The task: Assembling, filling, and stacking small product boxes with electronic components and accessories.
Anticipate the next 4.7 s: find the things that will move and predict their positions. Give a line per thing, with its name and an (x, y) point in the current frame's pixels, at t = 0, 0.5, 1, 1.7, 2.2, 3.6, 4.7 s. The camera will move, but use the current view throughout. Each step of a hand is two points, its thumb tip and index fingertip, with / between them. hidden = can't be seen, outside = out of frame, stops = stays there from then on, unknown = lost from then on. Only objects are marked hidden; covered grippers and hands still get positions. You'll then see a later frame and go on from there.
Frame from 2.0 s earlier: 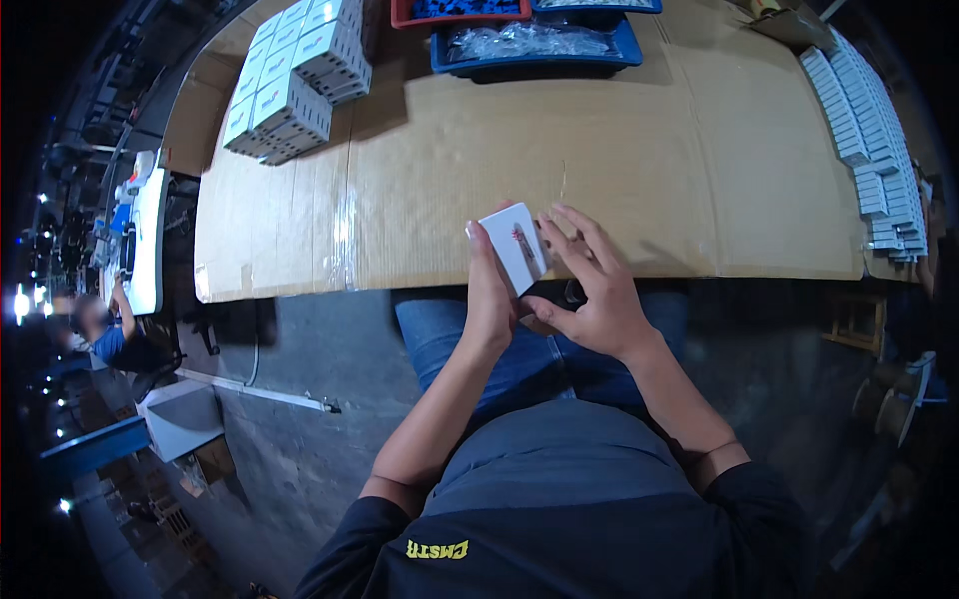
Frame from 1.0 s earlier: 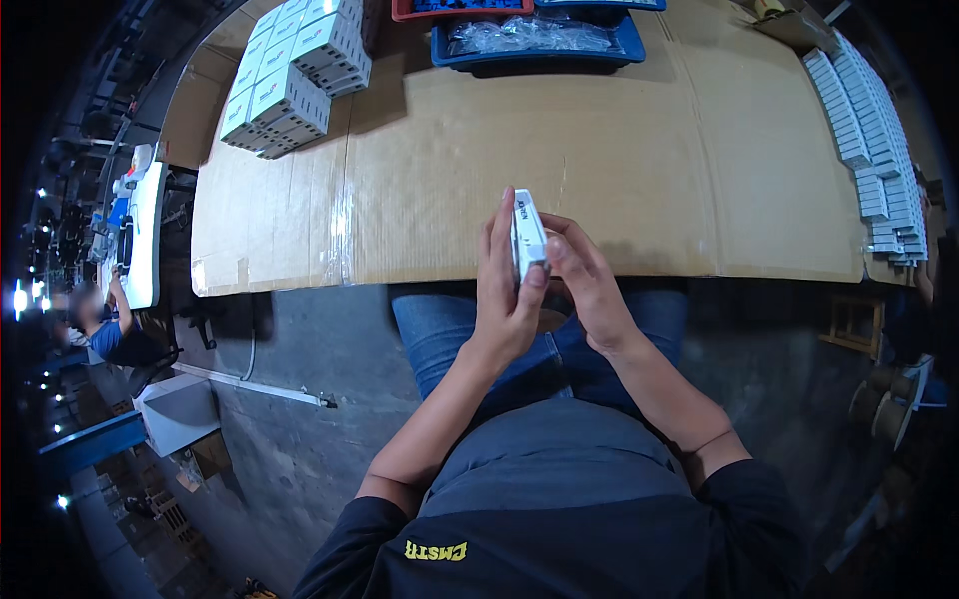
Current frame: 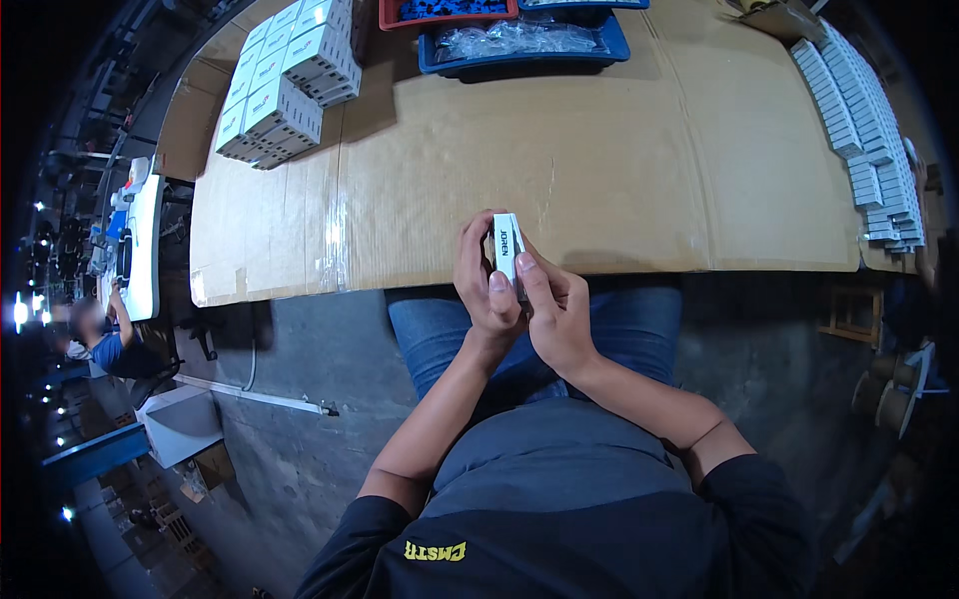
white square socket box base: (503, 250) (495, 256) (495, 235) (521, 253) (527, 249) (503, 190) (503, 190)
white square cover plate: (518, 244) (510, 250) (510, 237) (539, 256) (544, 239) (577, 194) (578, 192)
left hand: (503, 270)/(491, 216) (489, 280)/(487, 222) (488, 262)/(479, 205) (505, 233)/(554, 236) (497, 233)/(555, 233) (504, 228)/(473, 185) (494, 215)/(470, 185)
right hand: (523, 263)/(515, 232) (520, 264)/(508, 234) (526, 264)/(521, 225) (531, 291)/(530, 224) (548, 273)/(544, 198) (598, 198)/(602, 176) (589, 43)/(612, 41)

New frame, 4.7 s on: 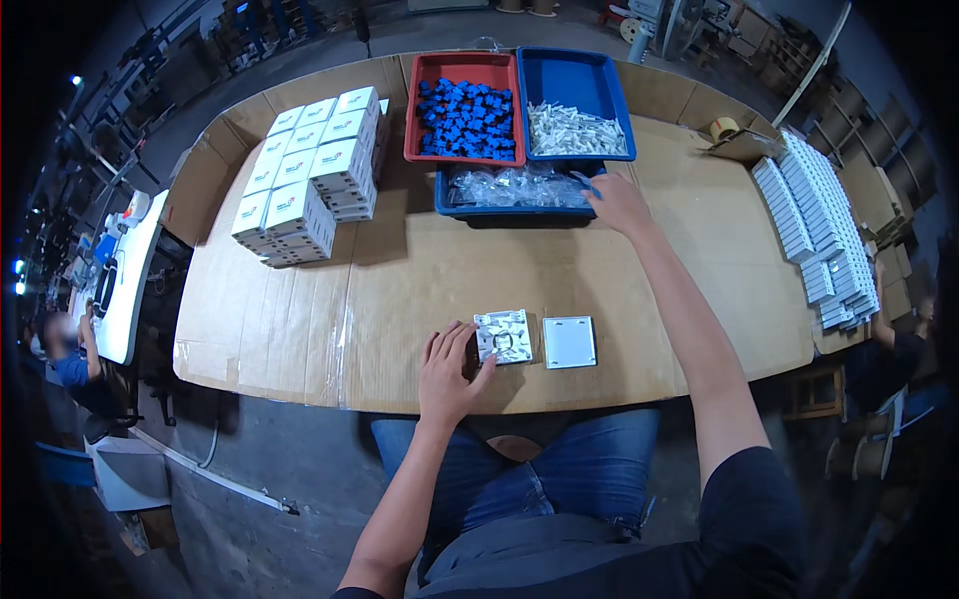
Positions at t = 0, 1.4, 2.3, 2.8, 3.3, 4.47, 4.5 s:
small clear plastic bag: hidden (540, 336) (535, 324) (529, 320) (514, 329) (527, 338) (528, 338)
left hand: (490, 357)/(471, 327) (506, 337)/(512, 331) (501, 333)/(511, 326) (510, 338)/(511, 337) (516, 349)/(519, 336) (533, 357)/(528, 351) (535, 358)/(530, 353)
right hand: (580, 194)/(599, 191) (587, 295)/(567, 307) (572, 308)/(557, 315) (567, 322)/(573, 311) (533, 343)/(528, 333) (549, 332)/(539, 327) (550, 332)/(540, 327)

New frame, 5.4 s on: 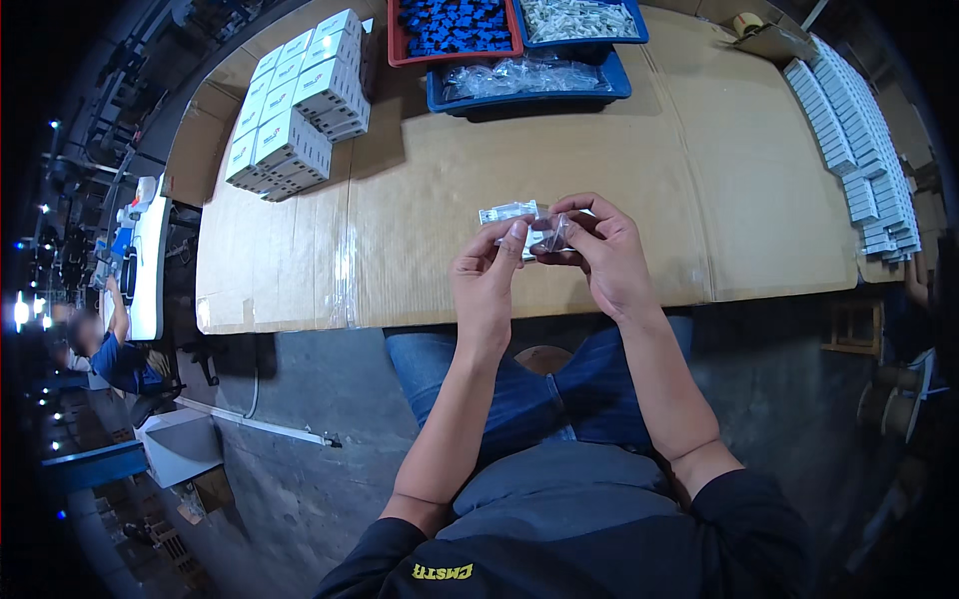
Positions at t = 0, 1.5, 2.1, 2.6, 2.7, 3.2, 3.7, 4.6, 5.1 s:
small clear plastic bag: (544, 235) (561, 283) (550, 283) (533, 295) (530, 294) (539, 295) (539, 298) (535, 285) (550, 299)
white plastic wall plug: hidden hidden hidden hidden hidden hidden (556, 6) (558, 120) (548, 279)
left hand: (515, 228)/(526, 222) (548, 267)/(567, 272) (541, 259)/(564, 278) (516, 262)/(550, 292) (511, 264)/(549, 292) (523, 268)/(558, 297) (524, 270)/(560, 300) (516, 253)/(557, 286) (541, 270)/(566, 287)
right hand: (558, 224)/(549, 210) (565, 272)/(530, 258) (578, 236)/(563, 234) (582, 25)/(582, 19) (570, 7)/(568, 3) (563, 2)/(556, 1) (565, 6)/(557, 5) (567, 113)/(561, 108) (562, 286)/(559, 282)

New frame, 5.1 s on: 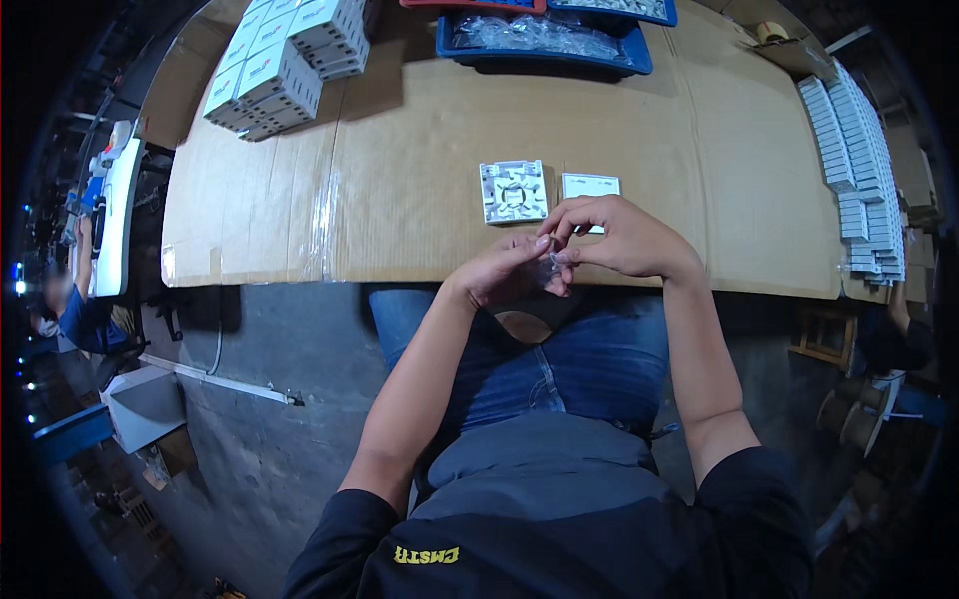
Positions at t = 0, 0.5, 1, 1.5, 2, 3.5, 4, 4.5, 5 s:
left hand: (543, 234)/(566, 255) (535, 236)/(551, 253) (537, 236)/(558, 244) (520, 217)/(560, 242) (533, 219)/(570, 251) (531, 217)/(566, 234) (529, 225)/(564, 239) (532, 234)/(561, 250) (539, 222)/(579, 242)
right hand: (566, 253)/(562, 249) (547, 248)/(536, 256) (529, 251)/(515, 234) (605, 129)/(596, 133) outside (565, 233)/(559, 224) (547, 238)/(553, 258) (535, 254)/(529, 256) (614, 29)/(609, 30)

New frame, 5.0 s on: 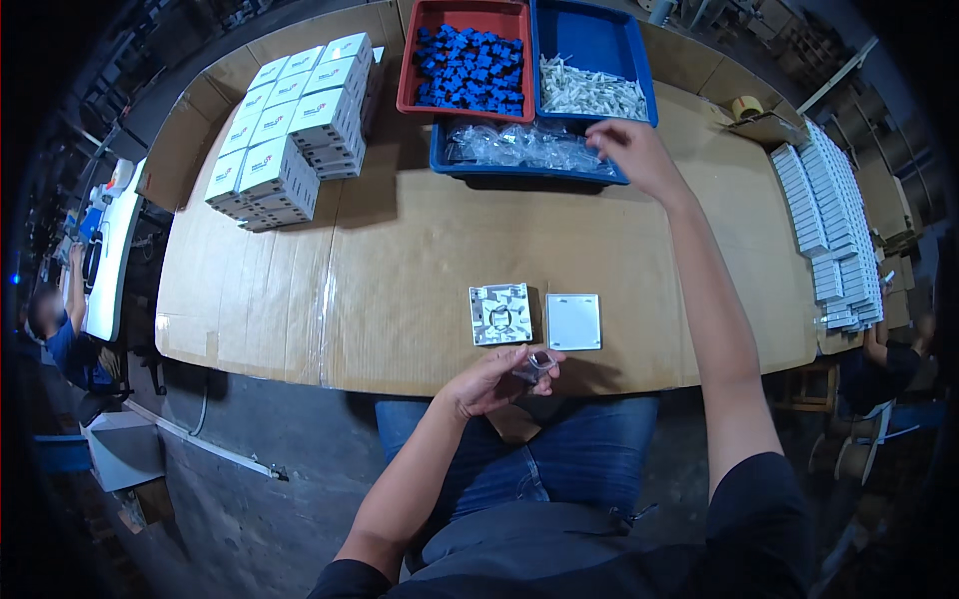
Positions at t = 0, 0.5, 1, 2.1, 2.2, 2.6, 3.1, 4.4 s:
white plastic wall plug: hidden hidden (576, 71) (531, 351) (530, 355) hidden hidden hidden
right hand: (595, 140)/(591, 140) (575, 75)/(577, 72) (571, 71)/(577, 71) (543, 351)/(540, 345) (541, 358)/(539, 352) (534, 355)/(522, 352) (520, 363)/(521, 366) (637, 83)/(624, 76)

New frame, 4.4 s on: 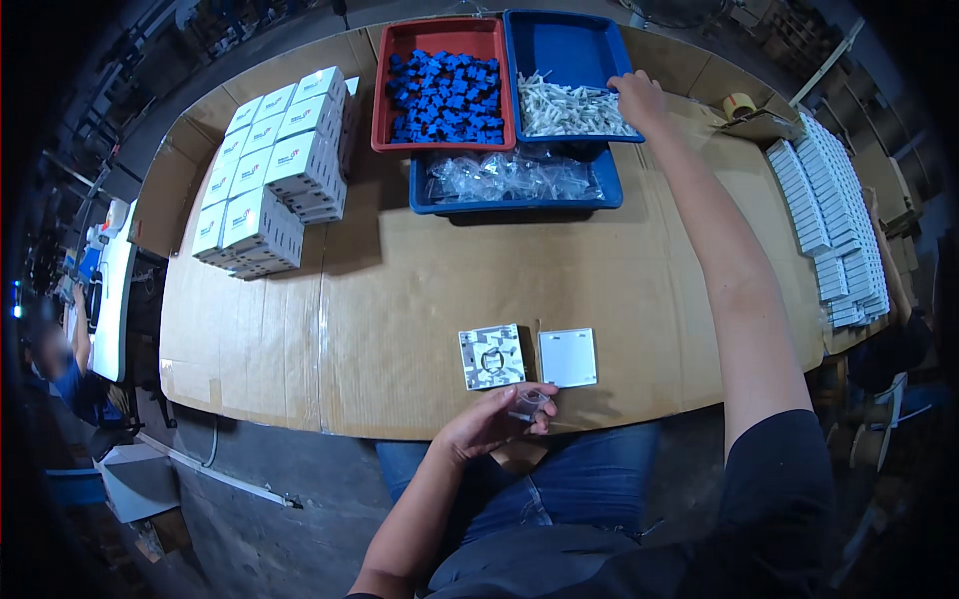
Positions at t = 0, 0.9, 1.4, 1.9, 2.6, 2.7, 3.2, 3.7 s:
white plastic wall plug: hidden (585, 220) (527, 398) hidden hidden hidden hidden hidden
right hand: (624, 91)/(610, 85) (600, 213)/(589, 199) (542, 400)/(540, 390) (524, 409)/(518, 412) (519, 407)/(510, 407) (526, 387)/(516, 387) (580, 119)/(577, 111) (545, 68)/(534, 60)

